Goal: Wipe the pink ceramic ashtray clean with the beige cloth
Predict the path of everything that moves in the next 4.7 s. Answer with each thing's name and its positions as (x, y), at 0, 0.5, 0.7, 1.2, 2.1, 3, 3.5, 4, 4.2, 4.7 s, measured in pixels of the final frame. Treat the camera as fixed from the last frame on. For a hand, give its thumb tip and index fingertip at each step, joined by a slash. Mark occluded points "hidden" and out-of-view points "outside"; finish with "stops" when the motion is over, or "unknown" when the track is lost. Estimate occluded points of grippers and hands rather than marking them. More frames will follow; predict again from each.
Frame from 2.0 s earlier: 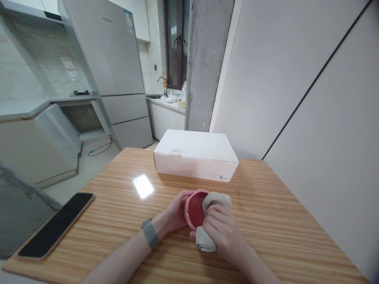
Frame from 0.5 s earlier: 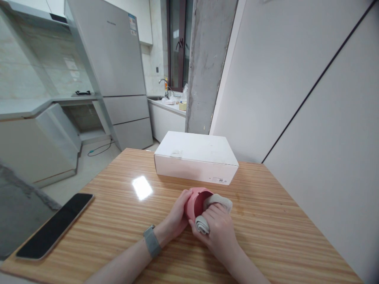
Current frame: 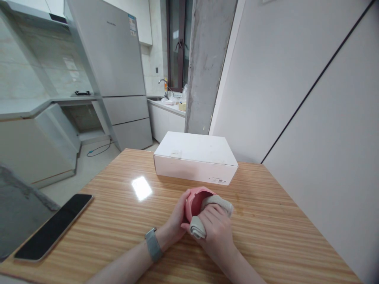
beige cloth: (211, 213) (213, 213) (215, 207) (217, 209) (213, 209) (230, 199) (223, 204) (218, 200) (217, 200) (223, 196)
right hand: (188, 219)/(196, 227) (192, 221)/(200, 228) (195, 214)/(201, 222) (195, 214)/(202, 222) (190, 220)/(202, 226) (228, 187)/(225, 183) (216, 196)/(211, 186) (213, 199)/(207, 190) (212, 199)/(206, 190) (219, 192)/(217, 186)

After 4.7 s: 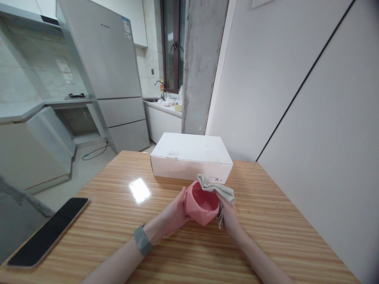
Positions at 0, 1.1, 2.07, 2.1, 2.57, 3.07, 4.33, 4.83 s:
pink ceramic ashtray: (201, 204) (202, 211) (199, 203) (199, 204) (199, 214) (198, 205) (201, 214) (197, 205)
beige cloth: (219, 193) (223, 198) (218, 200) (219, 200) (219, 200) (218, 198) (217, 198) (217, 204)
left hand: (188, 187)/(202, 187) (190, 197)/(200, 197) (191, 203)/(187, 190) (191, 204)/(187, 191) (187, 194)/(199, 194) (188, 196)/(188, 189) (197, 224)/(195, 194) (202, 217)/(188, 187)
right hand: (215, 190)/(213, 185) (219, 195)/(212, 196) (217, 198)/(211, 194) (218, 197)/(211, 193) (219, 193)/(210, 192) (216, 196)/(211, 191) (218, 193)/(210, 192) (215, 201)/(211, 194)

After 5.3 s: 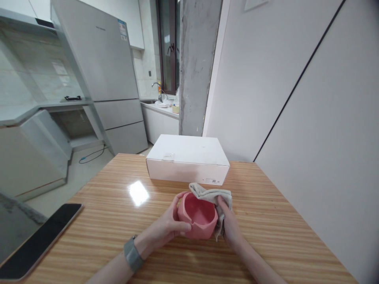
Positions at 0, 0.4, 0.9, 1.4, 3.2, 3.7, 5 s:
pink ceramic ashtray: (197, 215) (197, 216) (195, 207) (196, 222) (196, 210) (201, 210) (202, 211)
left hand: (192, 231)/(192, 194) (197, 238)/(193, 193) (188, 211)/(188, 189) (184, 247)/(193, 195) (200, 236)/(190, 189) (193, 220)/(191, 191) (195, 222)/(190, 192)

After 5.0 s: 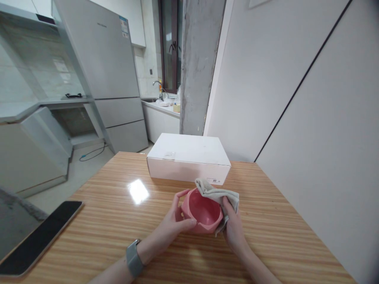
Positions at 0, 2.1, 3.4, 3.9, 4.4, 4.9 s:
pink ceramic ashtray: (203, 211) (194, 208) (193, 206) (191, 205) (201, 207) (190, 205)
beige cloth: (220, 199) (216, 205) (214, 200) (214, 202) (218, 198) (211, 203)
left hand: (196, 221)/(191, 191) (199, 231)/(187, 187) (180, 197)/(193, 194) (181, 195)/(192, 193) (187, 199)/(198, 197) (181, 192)/(186, 194)
right hand: (221, 196)/(216, 188) (216, 202)/(211, 193) (214, 195)/(201, 193) (214, 202)/(209, 194) (219, 191)/(206, 190) (214, 196)/(205, 193)

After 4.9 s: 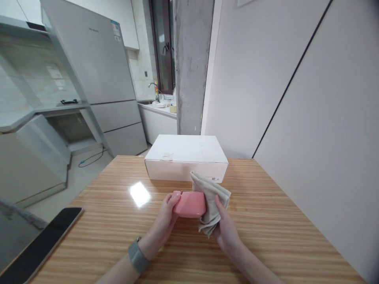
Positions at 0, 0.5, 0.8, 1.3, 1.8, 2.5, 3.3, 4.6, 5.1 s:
pink ceramic ashtray: (189, 204) (195, 204) (197, 206) (190, 205) (194, 202) (194, 204) (195, 202) (191, 202) (194, 208)
beige cloth: (210, 201) (217, 196) stops
left hand: (180, 192)/(185, 194) (180, 196)/(186, 188) (182, 201)/(196, 196) (183, 200)/(186, 192) (181, 198)/(186, 190) (183, 206)/(185, 185) (184, 198)/(189, 189) (181, 196)/(184, 185) (185, 210)/(188, 188)
right hand: (213, 194)/(204, 192) (219, 188)/(208, 187) (218, 188)/(208, 188) (215, 192)/(205, 190) stops

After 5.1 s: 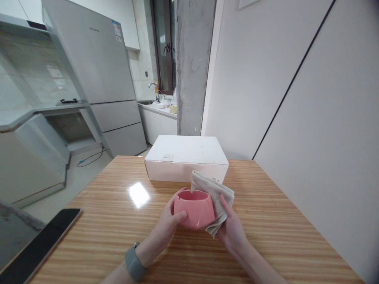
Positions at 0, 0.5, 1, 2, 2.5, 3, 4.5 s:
left hand: (185, 212)/(188, 189) (188, 208)/(180, 188) (183, 201)/(185, 186) (191, 213)/(181, 186) unknown

